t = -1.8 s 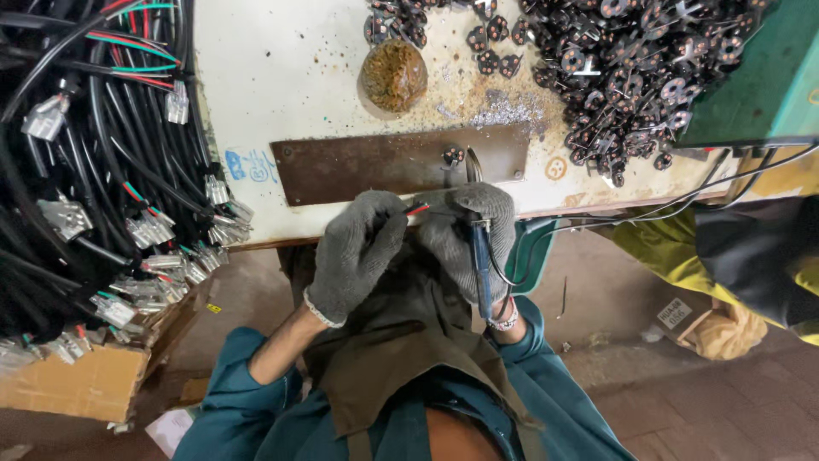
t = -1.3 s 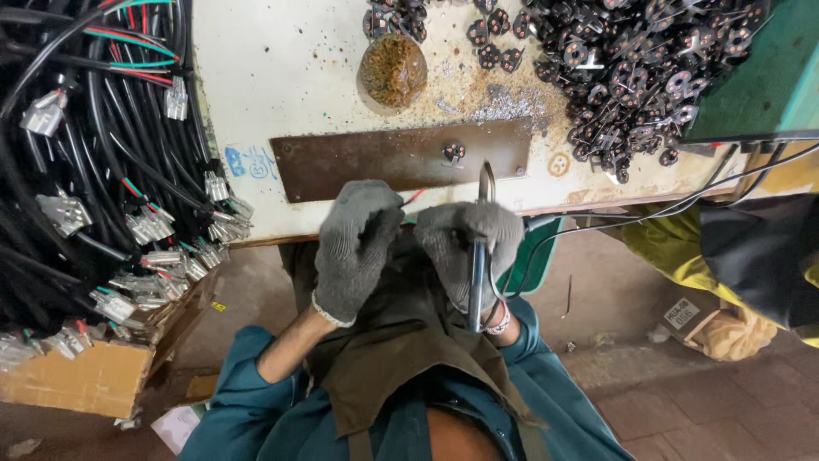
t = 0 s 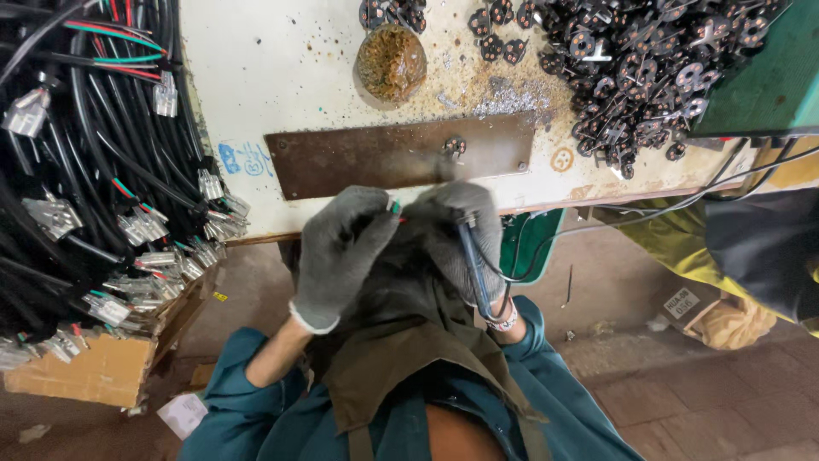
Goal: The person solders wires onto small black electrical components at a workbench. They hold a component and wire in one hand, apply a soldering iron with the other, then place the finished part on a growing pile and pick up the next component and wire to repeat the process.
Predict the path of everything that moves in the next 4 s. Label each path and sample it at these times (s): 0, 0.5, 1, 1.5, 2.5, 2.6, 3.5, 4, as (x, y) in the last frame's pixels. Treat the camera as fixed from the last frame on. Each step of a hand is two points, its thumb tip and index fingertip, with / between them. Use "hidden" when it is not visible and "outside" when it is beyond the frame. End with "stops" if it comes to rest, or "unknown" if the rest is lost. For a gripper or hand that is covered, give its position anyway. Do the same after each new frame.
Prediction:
blue-handled soldering iron: (468, 246) (488, 230) (495, 228) (508, 220) (495, 193) (495, 193) (484, 221) (476, 223)
black cable with red and green wires: (390, 211) (410, 220) (415, 208) (416, 206) (364, 92) (364, 90) (412, 162) (411, 162)
small round black component: (454, 146) (454, 146) (454, 146) (454, 146) (456, 145) (454, 146) (421, 157) (420, 156)
left hand: (396, 223)/(393, 212) (413, 230)/(415, 221) (427, 211)/(419, 200) (417, 210)/(413, 200) (384, 82)/(368, 75) (387, 82)/(372, 74) (410, 168)/(405, 155) (413, 172)/(407, 159)
right hand: (417, 227)/(434, 206) (427, 217)/(439, 199) (437, 207)/(460, 195) (452, 203)/(466, 196) (450, 162)/(484, 150) (447, 165)/(479, 152) (454, 216)/(466, 199) (448, 206)/(454, 191)

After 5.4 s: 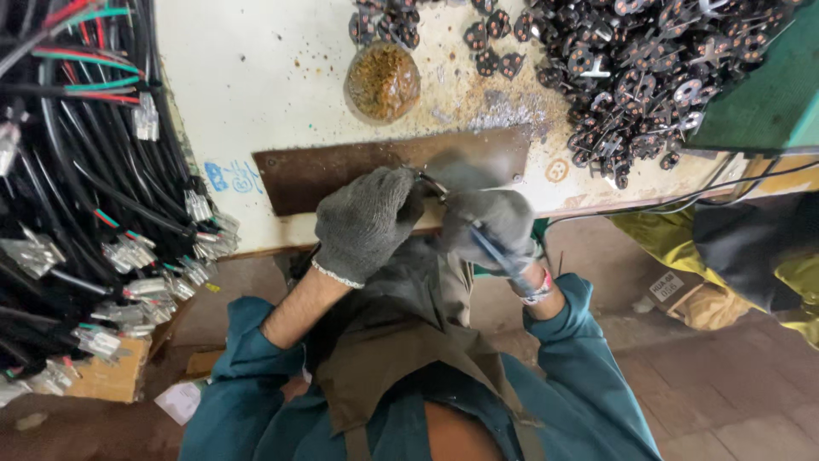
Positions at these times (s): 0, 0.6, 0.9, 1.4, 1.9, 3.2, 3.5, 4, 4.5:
blue-handled soldering iron: (479, 233) (472, 240) (538, 223) (499, 245) (469, 257) (475, 251) (480, 246) (490, 262) (505, 227)
black cable with red and green wires: (409, 183) (411, 186) (411, 189) (399, 202) (398, 197) (394, 227) (404, 230) (377, 190) (358, 98)
small round black component: (416, 173) (417, 177) (417, 181) (407, 195) (405, 188) (388, 198) (401, 202) (351, 169) (323, 54)
left hand: (416, 199)/(409, 176) (418, 202)/(408, 182) (415, 205)/(412, 190) (404, 215)/(398, 207) (401, 202)/(392, 202) (390, 236)/(389, 223) (401, 235)/(401, 230) (374, 194)/(371, 193) (362, 105)/(354, 107)
right hand: (442, 218)/(448, 210) (444, 226)/(453, 208) (520, 213)/(519, 193) (463, 214)/(463, 210) (425, 215)/(435, 215) (415, 239)/(429, 230) (416, 230)/(441, 210) (446, 204)/(453, 197) (465, 191)/(503, 193)

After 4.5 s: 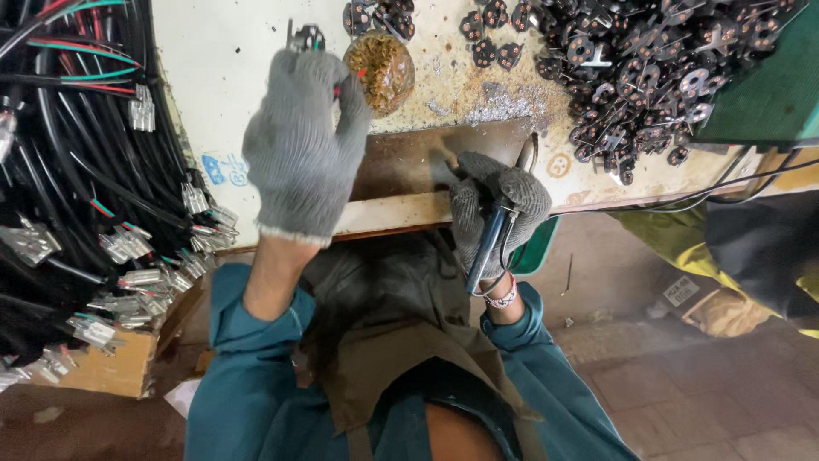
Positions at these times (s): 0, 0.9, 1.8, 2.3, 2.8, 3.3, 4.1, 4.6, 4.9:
blue-handled soldering iron: (499, 220) (451, 232) (454, 226) (456, 220) (462, 242) (454, 248) stops
black cable with red and green wires: (343, 85) (401, 225) (408, 192) (402, 182) (400, 180) stops
small round black component: (307, 40) (402, 191) (411, 182) (410, 178) (404, 175) stops
left hand: (348, 92)/(339, 94) (395, 226)/(392, 205) (402, 199)/(396, 186) (396, 194)/(393, 175) (396, 189)/(389, 178) (393, 195)/(391, 177) stops
right hand: (459, 184)/(496, 185) (412, 221)/(434, 197) (413, 208)/(435, 186) (415, 209)/(437, 180) (430, 233)/(439, 217) (426, 233)/(431, 218) stops

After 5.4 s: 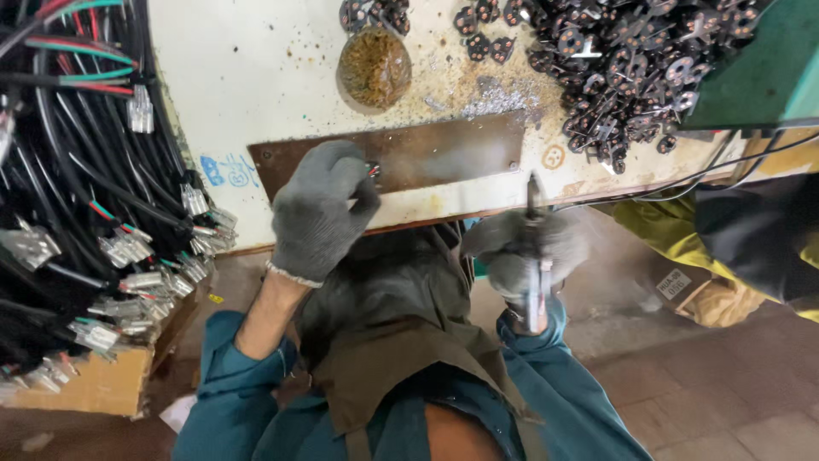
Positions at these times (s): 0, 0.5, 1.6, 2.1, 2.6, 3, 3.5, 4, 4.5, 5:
blue-handled soldering iron: (534, 256) (506, 130) (522, 243) (482, 204) (457, 204) (493, 209) (485, 207) (495, 259) (485, 235) (470, 228)
black cable with red and green wires: (369, 175) (364, 174) (377, 185) (292, 243) (291, 250) (378, 219) hidden hidden hidden hidden
small round black component: (374, 172) (370, 169) (384, 179) (408, 174) (424, 196) (437, 214) hidden hidden hidden hidden
black cable with red and green wires: hidden hidden hidden hidden hidden hidden hidden (328, 298) (403, 219) (401, 215)
left hand: (372, 183)/(368, 175) (364, 183)/(358, 180) (377, 190)/(373, 184) (407, 198)/(396, 177) (406, 208)/(395, 181) (349, 239)/(349, 206) (96, 199)/(39, 180) (330, 256)/(321, 230) (393, 236)/(388, 234) (383, 233)/(386, 218)
right hand: (465, 208)/(496, 197) (457, 95)/(479, 90) (489, 199)/(490, 193) (445, 176)/(460, 163) (417, 176)/(442, 157) (449, 177)/(491, 163) (443, 178)/(481, 167) (446, 216)/(457, 196) (442, 211)/(439, 200) (410, 224)/(417, 209)

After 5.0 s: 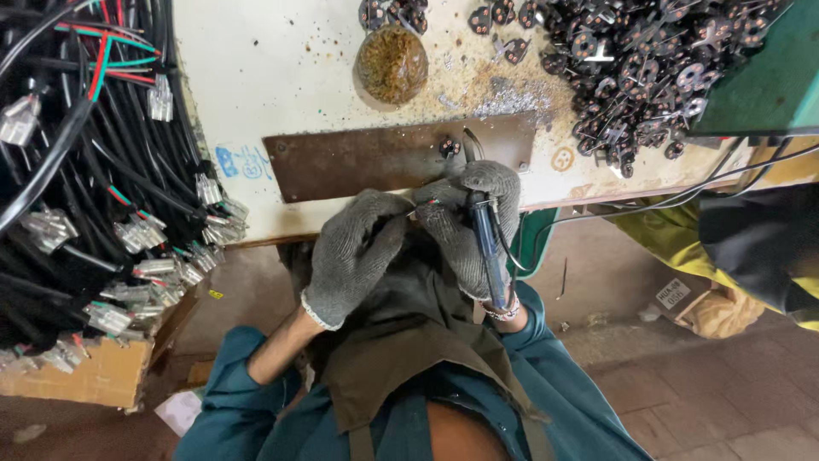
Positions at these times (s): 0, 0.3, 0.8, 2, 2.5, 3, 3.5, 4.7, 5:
blue-handled soldering iron: (482, 224) (489, 243) (486, 227) (467, 199) (472, 229) (464, 235) (471, 226) (544, 228) (453, 229)
small round black component: (449, 147) (449, 147) (449, 147) (424, 157) (414, 159) stops
black cable with red and green wires: (415, 209) (405, 208) (412, 219) (393, 165) (405, 166) (295, 233) stops
left hand: (396, 226)/(400, 211) (395, 226)/(389, 204) (404, 234)/(404, 220) (387, 164)/(379, 159) (404, 173)/(399, 162) (409, 176)/(404, 158) (409, 186)/(406, 159) (410, 173)/(407, 162) (411, 174)/(406, 170)
right hand: (422, 219)/(430, 203) (427, 224)/(443, 214) (421, 229)/(441, 200) (427, 170)/(461, 157) (447, 209)/(457, 198) (437, 216)/(437, 205) (441, 202)/(445, 195) (516, 183)/(508, 199) (427, 216)/(422, 213)

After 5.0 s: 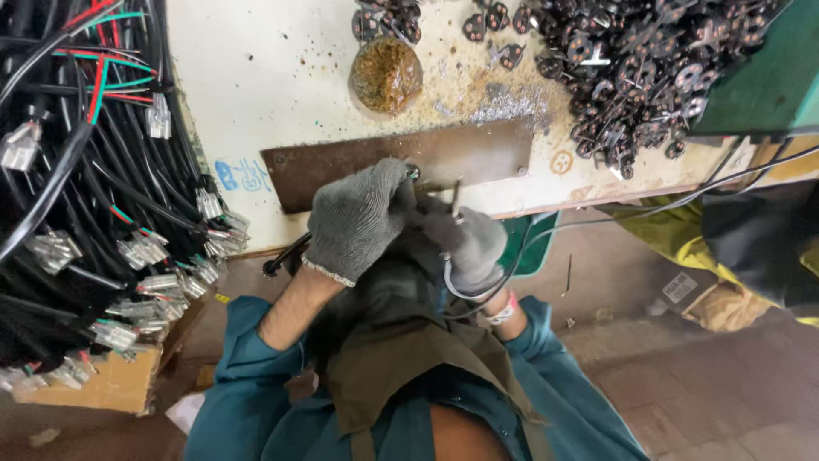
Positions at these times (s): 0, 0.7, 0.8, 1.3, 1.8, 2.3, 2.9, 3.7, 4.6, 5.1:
blue-handled soldering iron: (452, 237) (479, 228) (473, 232) (488, 223) (501, 211) (484, 223) (470, 219) (481, 208) (475, 236) (474, 237)
small round black component: (411, 172) (411, 173) (402, 175) (399, 175) (323, 78) (378, 161) (420, 179) stops
black cable with red and green wires: (292, 251) (408, 203) (410, 203) (415, 208) (361, 115) (395, 195) (420, 192) (414, 181) stops
left hand: (408, 185)/(402, 182) (408, 211)/(402, 186) (407, 213)/(405, 197) (412, 214)/(413, 205) (364, 136)/(360, 135) (392, 194)/(384, 191) (414, 194)/(411, 180) (410, 192)/(406, 181) stops
right hand: (426, 224)/(420, 221) (428, 205)/(437, 198) (425, 207)/(430, 200) (429, 213)/(454, 188) (447, 190)/(471, 178) (434, 189)/(448, 178) (435, 193)/(455, 179) (440, 197)/(456, 177) (446, 217)/(449, 207) (448, 213)/(450, 207)

